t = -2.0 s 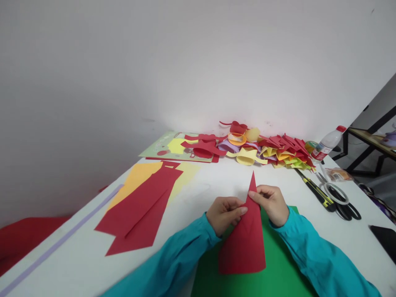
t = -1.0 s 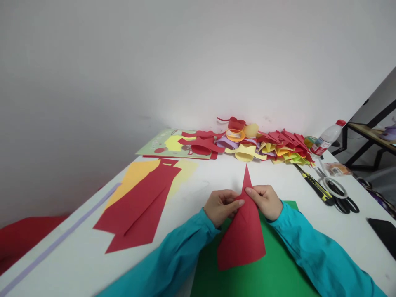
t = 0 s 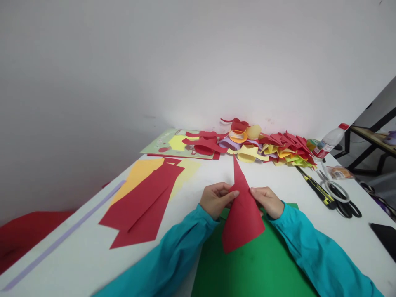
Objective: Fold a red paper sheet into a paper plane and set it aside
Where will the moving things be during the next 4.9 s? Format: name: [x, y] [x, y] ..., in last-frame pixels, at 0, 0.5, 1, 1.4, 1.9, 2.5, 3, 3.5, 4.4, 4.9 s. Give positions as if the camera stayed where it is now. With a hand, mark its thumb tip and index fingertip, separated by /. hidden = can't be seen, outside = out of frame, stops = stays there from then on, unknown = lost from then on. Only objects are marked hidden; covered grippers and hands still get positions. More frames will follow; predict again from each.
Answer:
red folded paper plane: [243, 212] [242, 210] [239, 205] [239, 201] [247, 218] [253, 212] [260, 199] [260, 195] [263, 208] [263, 214]
left hand: [242, 192]/[236, 193] [241, 191]/[235, 192] [237, 186]/[231, 187] [235, 184]/[229, 185] [244, 196]/[240, 198] [250, 207]/[244, 211] [251, 205]/[248, 210] [251, 207]/[247, 213] [248, 211]/[249, 187] [252, 224]/[260, 205]
right hand: [250, 188]/[253, 208] [246, 196]/[258, 208] [247, 194]/[259, 208] [249, 193]/[260, 209] [249, 194]/[254, 204] [253, 188]/[253, 198] [262, 178]/[258, 183] [266, 176]/[262, 180] [248, 195]/[252, 207] [244, 199]/[253, 212]

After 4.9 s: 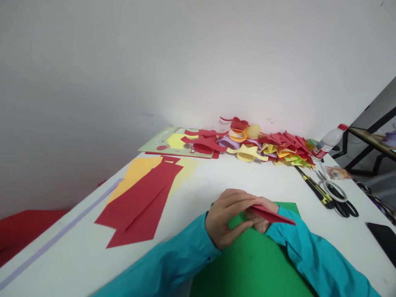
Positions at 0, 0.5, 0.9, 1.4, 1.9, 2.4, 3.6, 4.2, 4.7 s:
red folded paper plane: [263, 213] [241, 187] [235, 197] [234, 198] [234, 199] [235, 199] [235, 198] [250, 183] [257, 182]
left hand: [252, 223]/[261, 205] [238, 191]/[236, 198] [226, 176]/[226, 181] [224, 177]/[221, 180] [223, 176]/[220, 181] [223, 175]/[221, 181] [222, 172]/[221, 181] [245, 201]/[239, 200] [247, 199]/[242, 203]
right hand: [243, 198]/[252, 211] [237, 212]/[237, 207] [236, 214]/[235, 218] [235, 216]/[235, 221] [236, 216]/[235, 219] [236, 216]/[232, 217] [237, 216]/[233, 217] [247, 193]/[247, 196] [252, 189]/[252, 191]

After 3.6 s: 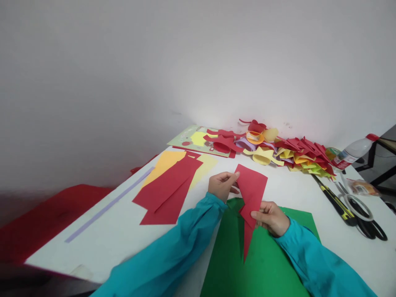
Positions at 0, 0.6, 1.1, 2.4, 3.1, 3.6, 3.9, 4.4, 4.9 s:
red folded paper plane: [251, 198] [267, 185] [273, 185] [273, 184] [276, 182] [276, 185] [274, 190] [264, 219] [262, 221]
left hand: [242, 172]/[239, 180] [262, 201]/[255, 200] [263, 201]/[257, 204] [260, 197]/[258, 199] [259, 199]/[255, 197] [265, 207]/[262, 204] [258, 206]/[255, 209] [252, 218]/[252, 222] [254, 217]/[251, 218]
right hand: [252, 215]/[248, 216] [263, 194]/[262, 198] [268, 191]/[267, 193] [268, 192]/[264, 190] [268, 194]/[269, 197] [267, 194]/[267, 193] [291, 179]/[282, 180] [261, 216]/[256, 207] [261, 216]/[261, 211]

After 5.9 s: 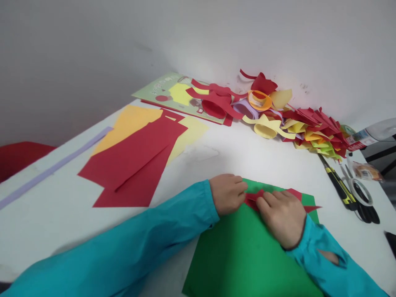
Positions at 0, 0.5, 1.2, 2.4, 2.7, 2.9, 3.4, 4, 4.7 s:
red folded paper plane: [263, 196] [280, 202] [280, 204] [282, 207] [282, 207] [285, 208] [284, 208] [285, 210] [285, 214]
left hand: [247, 192]/[237, 199] [245, 198]/[235, 206] [240, 196]/[230, 203] [238, 195]/[229, 203] [236, 191]/[226, 198] [239, 192]/[230, 198] [232, 184]/[228, 186] [239, 191]/[231, 194] [235, 201]/[235, 192]
right hand: [261, 202]/[263, 209] [264, 218]/[257, 206] [264, 225]/[255, 207] [265, 228]/[257, 212] [265, 230]/[259, 211] [268, 227]/[261, 211] [268, 228]/[262, 210] [264, 227]/[262, 209] [256, 227]/[260, 209]

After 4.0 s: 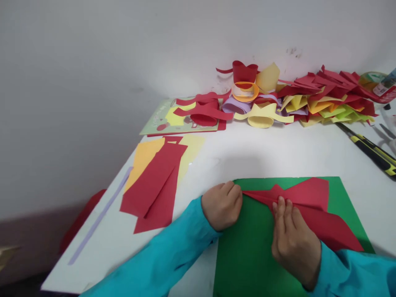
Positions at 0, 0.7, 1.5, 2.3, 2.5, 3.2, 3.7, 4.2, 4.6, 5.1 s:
left hand: [242, 193]/[238, 197] [241, 204]/[243, 193] [241, 196]/[239, 193] [248, 203]/[243, 204] [246, 204]/[244, 198] [246, 206]/[251, 197] [243, 207]/[249, 196] [238, 211]/[247, 195] [238, 209]/[247, 195] [235, 212]/[248, 196]
right hand: [279, 226]/[274, 206] [272, 226]/[273, 206] [278, 226]/[274, 206] [274, 223]/[273, 207] [275, 224]/[274, 206] [272, 223]/[274, 207] [272, 224]/[273, 207] [270, 224]/[273, 207] [277, 226]/[275, 205] [275, 225]/[273, 207]

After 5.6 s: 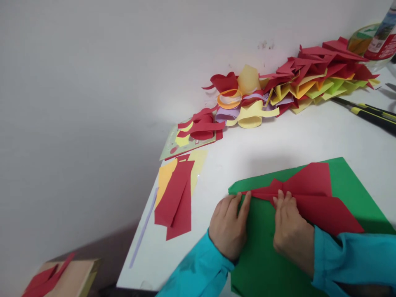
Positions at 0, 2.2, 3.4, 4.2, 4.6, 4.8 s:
red folded paper plane: [304, 195] [291, 186] [292, 184] [292, 191] stops
left hand: [241, 211]/[250, 194] [266, 217]/[271, 204] [280, 223]/[276, 192] [280, 218]/[277, 191] stops
right hand: [276, 218]/[273, 201] [283, 218]/[277, 199] [281, 225]/[278, 194] [300, 230]/[300, 188] [331, 232]/[334, 188] [330, 237]/[345, 182]

